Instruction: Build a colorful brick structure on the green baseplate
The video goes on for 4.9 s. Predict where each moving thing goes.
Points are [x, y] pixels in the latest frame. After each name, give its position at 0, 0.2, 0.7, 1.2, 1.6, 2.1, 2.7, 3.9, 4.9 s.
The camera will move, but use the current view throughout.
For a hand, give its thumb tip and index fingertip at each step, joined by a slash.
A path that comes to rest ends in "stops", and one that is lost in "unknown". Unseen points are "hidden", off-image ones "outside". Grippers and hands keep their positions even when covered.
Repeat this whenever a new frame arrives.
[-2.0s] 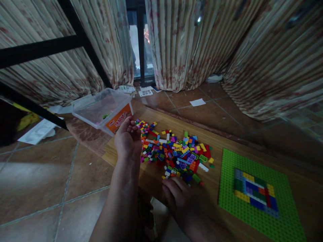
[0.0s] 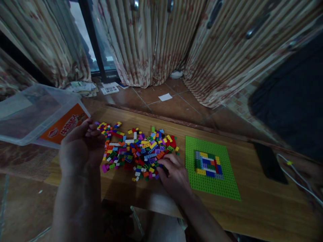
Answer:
small dark green brick: [177, 154] [177, 154] [177, 154] [177, 154] [177, 154] [177, 154] [177, 153] [197, 150] [197, 151]
left hand: [91, 126]/[89, 122] [92, 125]/[90, 121] [122, 128]/[123, 125] [126, 129]/[125, 125] stops
right hand: [159, 167]/[156, 164] [158, 167]/[155, 165] [203, 150]/[201, 148] [199, 152]/[196, 150] [198, 151]/[196, 151] [199, 152]/[198, 149] [178, 155]/[175, 157] [201, 152]/[196, 150] [200, 152]/[195, 151]

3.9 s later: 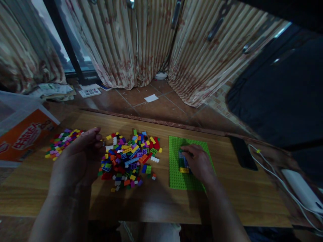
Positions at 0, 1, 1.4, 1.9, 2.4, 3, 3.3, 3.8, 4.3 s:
small yellow brick: [160, 150] [160, 150] [160, 150] [160, 151] [160, 153] [186, 153] [187, 156] [184, 154] [181, 153]
right hand: [184, 151]/[180, 150] [183, 151]/[179, 150] [176, 150]/[172, 148] [163, 153]/[159, 150] [159, 153]/[154, 154] [188, 155]/[184, 152] [188, 157]/[183, 154] [185, 155]/[183, 154] [183, 154]/[180, 151]

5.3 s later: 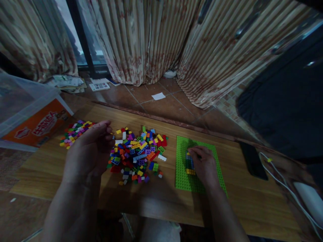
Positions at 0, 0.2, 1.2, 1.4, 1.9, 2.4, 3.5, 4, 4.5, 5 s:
lime green square brick: [156, 167] [156, 167] [156, 167] [156, 167] [155, 168] [155, 167] [186, 154] [197, 155] [192, 152] [192, 152]
left hand: [108, 128]/[109, 123] [110, 128]/[109, 124] [111, 127]/[112, 125] [112, 127]/[111, 125] [113, 127]/[112, 125] [117, 127]/[116, 125] [186, 151]/[182, 150] unknown
right hand: [190, 150]/[188, 151] [190, 150]/[187, 151] [168, 169]/[163, 163] [158, 179]/[153, 167] [156, 173]/[152, 164] [153, 173]/[152, 161] [192, 158]/[189, 155] [204, 157]/[200, 153] [198, 156]/[194, 153] [198, 155]/[194, 152]

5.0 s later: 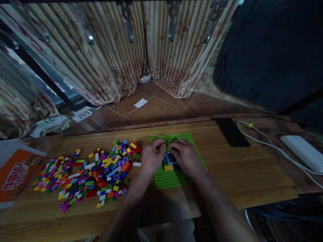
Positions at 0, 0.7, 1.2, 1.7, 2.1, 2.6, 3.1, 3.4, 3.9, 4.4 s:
left hand: [164, 146]/[166, 141] [165, 147]/[168, 143] [162, 146]/[162, 138] [103, 141]/[105, 139] [105, 144]/[106, 142] [107, 144]/[108, 142] [104, 144]/[106, 143] [101, 145]/[103, 143] [100, 145]/[102, 144] [106, 146]/[108, 144]
right hand: [172, 150]/[167, 148] [171, 150]/[167, 148] [174, 144]/[173, 142] [140, 177]/[138, 177] [136, 179]/[135, 177] [136, 178]/[133, 178] [125, 171]/[121, 169] [126, 172]/[123, 172] [125, 166]/[123, 163] [122, 162]/[121, 159]

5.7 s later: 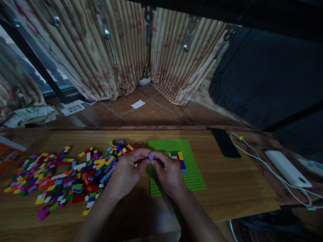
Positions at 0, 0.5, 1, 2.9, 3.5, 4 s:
small purple brick: [151, 157] [176, 153] [172, 154] hidden [171, 156] [171, 156]
left hand: [150, 161]/[153, 155] [155, 161]/[159, 152] [159, 164]/[163, 153] [161, 168]/[159, 151] [84, 144]/[88, 144] [72, 144]/[74, 149]
right hand: [152, 161]/[146, 156] [179, 154]/[174, 153] [173, 156]/[169, 152] [180, 148]/[179, 145] [116, 175]/[117, 165] [117, 170]/[116, 165]

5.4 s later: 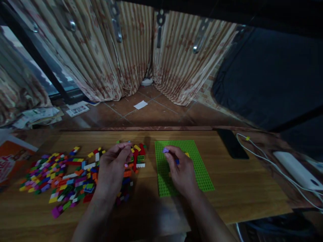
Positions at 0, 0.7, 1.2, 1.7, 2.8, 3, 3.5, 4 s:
small purple brick: [166, 151] [137, 176] stops
lime green rectangular brick: [141, 158] [141, 158] [142, 160] [161, 149] [187, 155] [186, 154] [186, 153] [184, 152]
left hand: [133, 147]/[133, 145] [110, 145]/[112, 144] [115, 147]/[116, 146] [132, 149]/[133, 148] [143, 150]/[143, 149] stops
right hand: [168, 154]/[165, 151] [141, 174]/[136, 172] [144, 161]/[140, 160] [162, 151]/[162, 149] [188, 160]/[186, 151] [185, 159]/[185, 152] [189, 155]/[184, 151] [186, 156]/[180, 150]

